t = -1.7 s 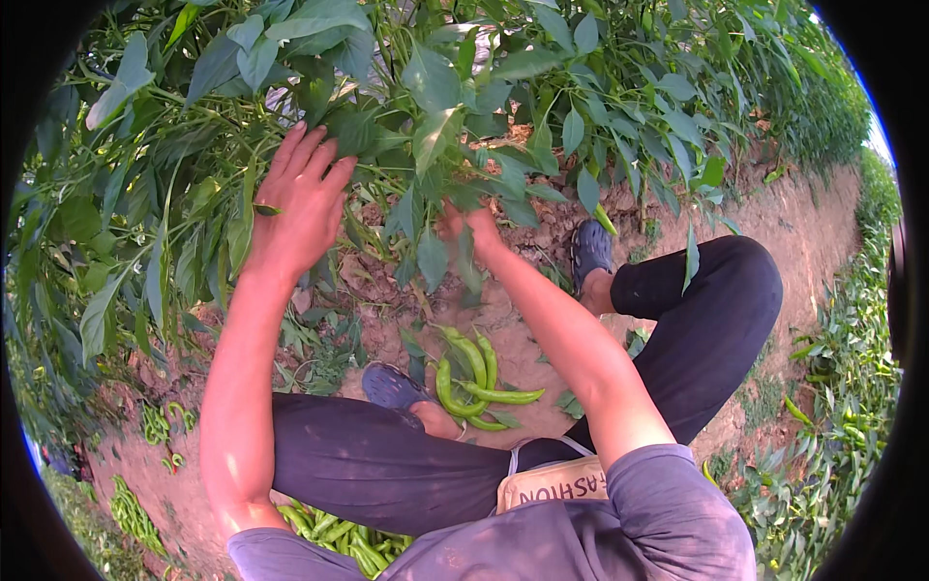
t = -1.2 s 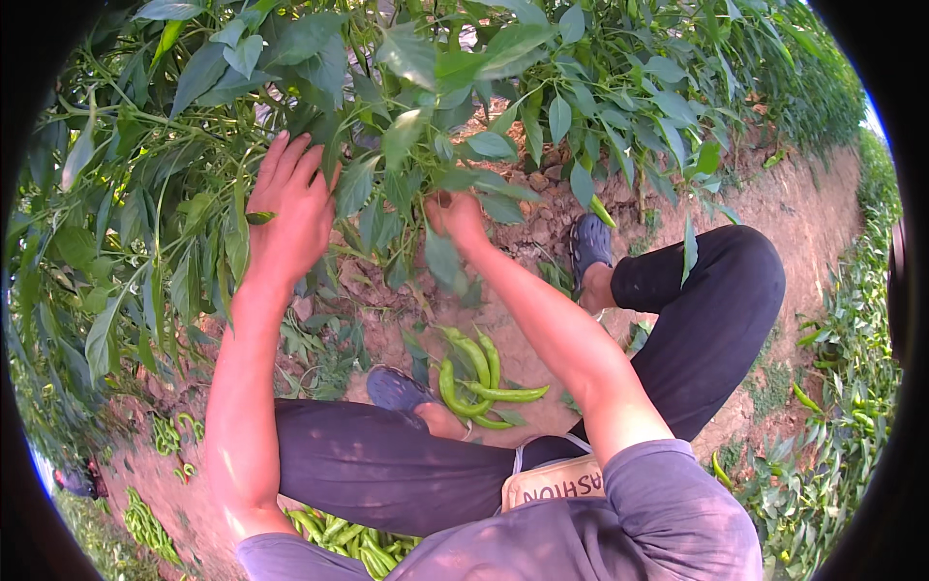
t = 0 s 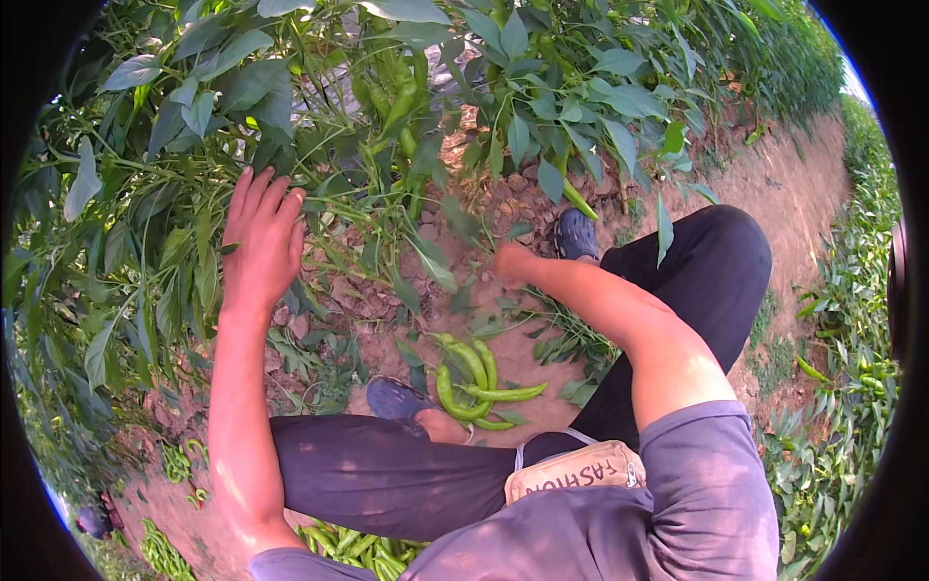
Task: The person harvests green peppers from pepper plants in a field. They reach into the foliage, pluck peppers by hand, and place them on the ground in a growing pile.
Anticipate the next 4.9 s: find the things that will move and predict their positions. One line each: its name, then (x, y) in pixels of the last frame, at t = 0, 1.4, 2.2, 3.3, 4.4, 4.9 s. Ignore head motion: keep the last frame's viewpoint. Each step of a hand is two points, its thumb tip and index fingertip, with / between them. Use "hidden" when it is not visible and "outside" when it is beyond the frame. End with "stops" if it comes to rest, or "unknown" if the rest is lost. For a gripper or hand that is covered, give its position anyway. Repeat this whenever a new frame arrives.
leafy pepper shoots: (472, 232) (538, 304) (526, 310) stops
long green pepper: hidden hidden hidden hidden (418, 77) (432, 119)
left hand: (292, 223)/(296, 193) (298, 225)/(301, 191) (294, 227)/(294, 194) (304, 223)/(305, 190) (281, 191)/(277, 179) (280, 196)/(280, 176)
right hand: (504, 276)/(509, 271) (535, 279)/(526, 274) (345, 117)/(355, 104) (497, 258)/(496, 249) (394, 120)/(412, 120) (410, 103)/(421, 110)

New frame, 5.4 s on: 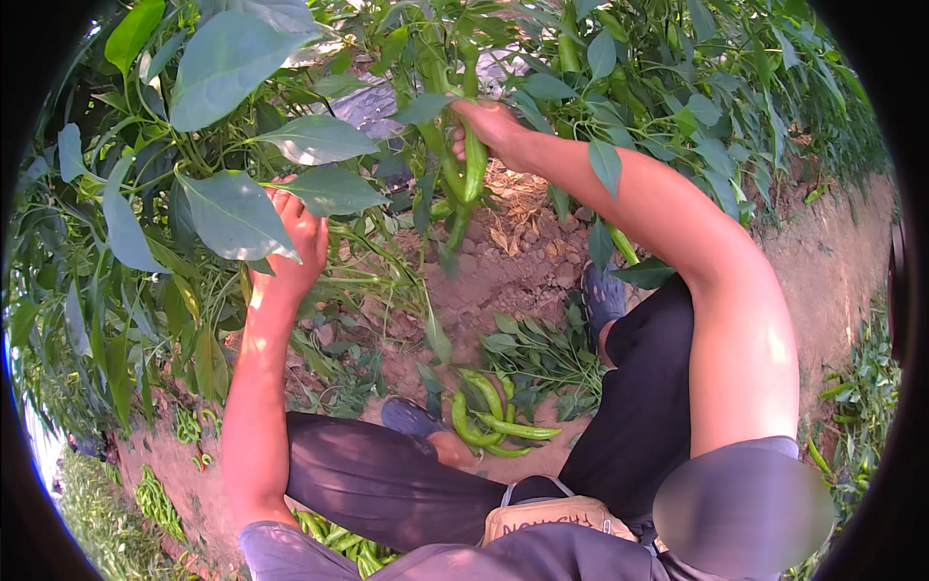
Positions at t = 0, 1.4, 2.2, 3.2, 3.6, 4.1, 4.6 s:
leafy pepper shoots: (549, 360) (549, 360) (549, 360) (579, 387) hidden hidden hidden
long green pepper: (473, 163) (491, 385) (484, 428) stops
bent green pepper: (451, 174) (451, 174) (451, 174) (451, 174) (451, 174) (451, 174) (497, 183)
left hand: (318, 217)/(322, 198) (337, 207)/(330, 198) (335, 209)/(330, 200) (337, 215)/(329, 207) (336, 224)/(328, 217) stops
right hand: (446, 103)/(454, 121) (439, 310)/(458, 297) (710, 322)/(715, 310) (650, 411)/(656, 396) (698, 398)/(699, 389) (447, 187)/(465, 189) (454, 128)/(452, 145)

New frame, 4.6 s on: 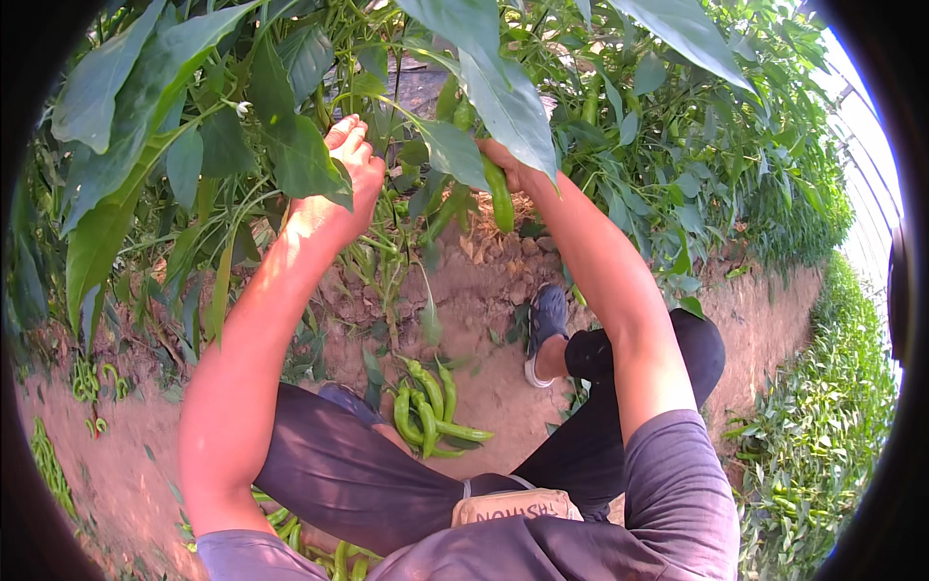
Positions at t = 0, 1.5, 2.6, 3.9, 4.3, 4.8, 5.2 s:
bent green pepper: (498, 193) (456, 385) stops
short curved green pepper: hidden (470, 228) (547, 422) stops
thick green pepper: hidden hidden hidden (460, 377) (449, 427) stops
long green pepper: hidden hidden hidden hidden hidden (522, 193) (540, 180)
left hand: (367, 175)/(361, 168) (367, 182)/(376, 160) (367, 182)/(364, 165) (374, 181)/(366, 168) (358, 189)/(374, 170) stops
right hand: (470, 135)/(461, 149) (446, 185)/(446, 194) (426, 191)/(428, 194) (450, 281)/(450, 286) (452, 182)/(460, 176) (487, 170)/(488, 168) (504, 120)/(492, 123)

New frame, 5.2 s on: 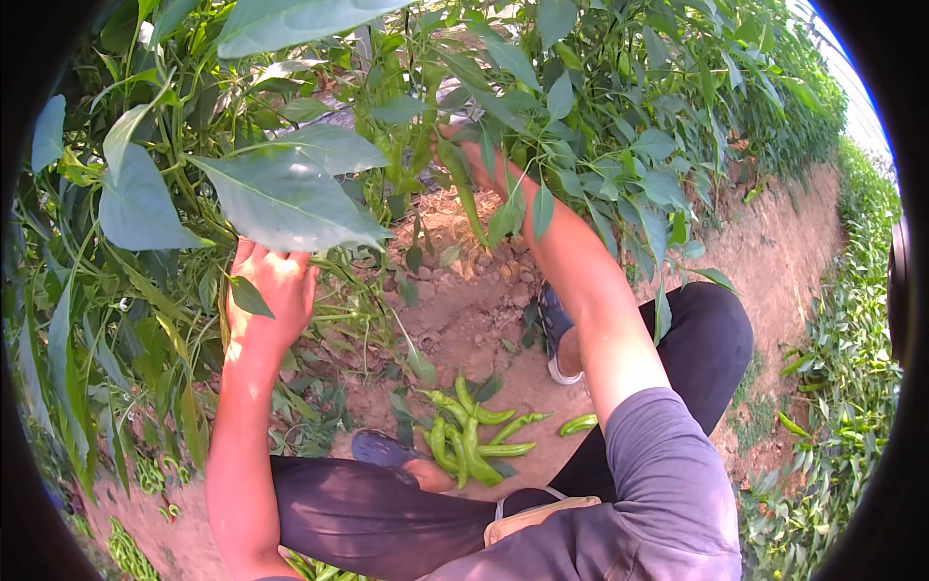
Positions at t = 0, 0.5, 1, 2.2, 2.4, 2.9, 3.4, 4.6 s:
long green pepper: (464, 196) (502, 235) (448, 476) (448, 476) (448, 476) (448, 476) (448, 476) hidden
long green pepper: hidden hidden hidden hidden hidden (358, 60) (450, 397) (469, 425)
right hand: (442, 127)/(432, 134) (469, 137)/(462, 151) (442, 233)/(443, 231) (370, 142)/(375, 148) (356, 117)/(358, 120) (379, 42)/(378, 54) (432, 329)/(441, 340) (407, 62)/(406, 76)

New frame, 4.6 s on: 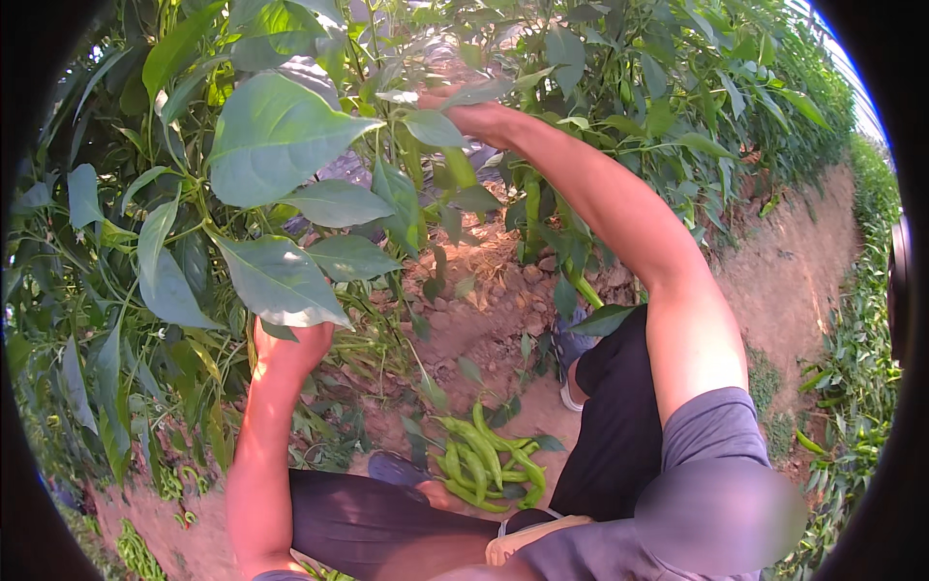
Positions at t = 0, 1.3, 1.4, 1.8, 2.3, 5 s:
long straight green pepper: hidden (502, 410) (506, 444) stops
left hand: (326, 306)/(323, 284) (340, 290)/(328, 278) (340, 291)/(330, 278) (353, 267)/(363, 243) (349, 244)/(346, 220) (321, 259)/(314, 220)
right hand: (411, 106)/(413, 118) (460, 332)/(469, 339) (459, 349)/(472, 342) (394, 226)/(392, 181) (367, 278)/(337, 238) (411, 75)/(407, 97)

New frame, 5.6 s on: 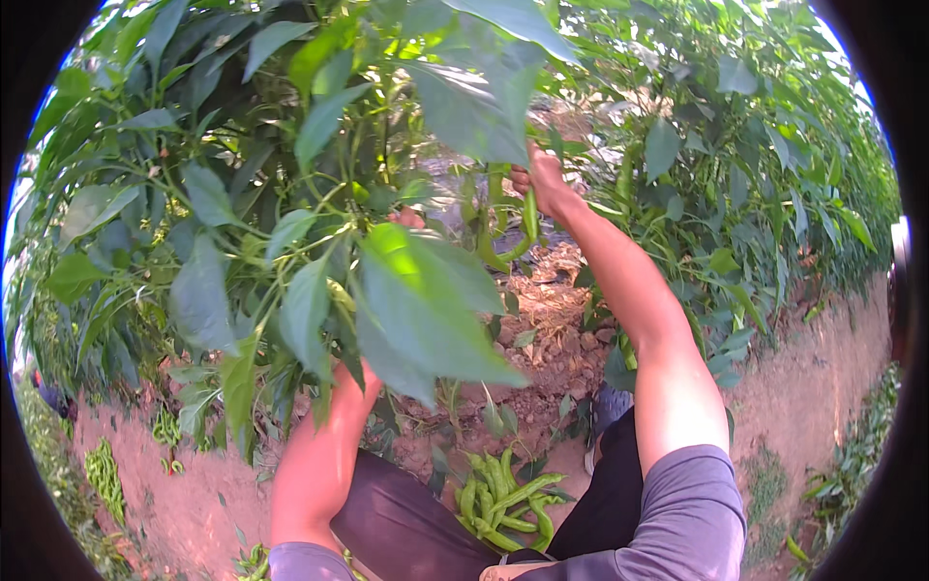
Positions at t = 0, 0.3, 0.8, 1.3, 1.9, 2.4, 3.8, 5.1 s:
long tapered green pepper: (530, 218) (518, 174) (559, 129) (515, 434) (543, 451) stops
long green pepper: hidden (514, 189) (514, 189) (514, 189) (508, 186) (568, 120) (526, 471) (526, 471)
green pepper: hidden hidden hidden hidden hidden (497, 199) (470, 210) (523, 477)
left hand: (426, 266)/(434, 231) (411, 281)/(423, 239) (401, 290)/(419, 244) (405, 274)/(417, 239) (391, 289)/(410, 253) (395, 287)/(418, 248) (401, 287)/(411, 255) (403, 287)/(417, 257)
right hand: (526, 139)/(507, 153) (516, 123)/(499, 131) (539, 85)/(548, 93) (500, 367)/(501, 369) (485, 148)/(485, 137) (568, 93)/(569, 92) (480, 211)/(474, 207) (508, 187)/(508, 185)

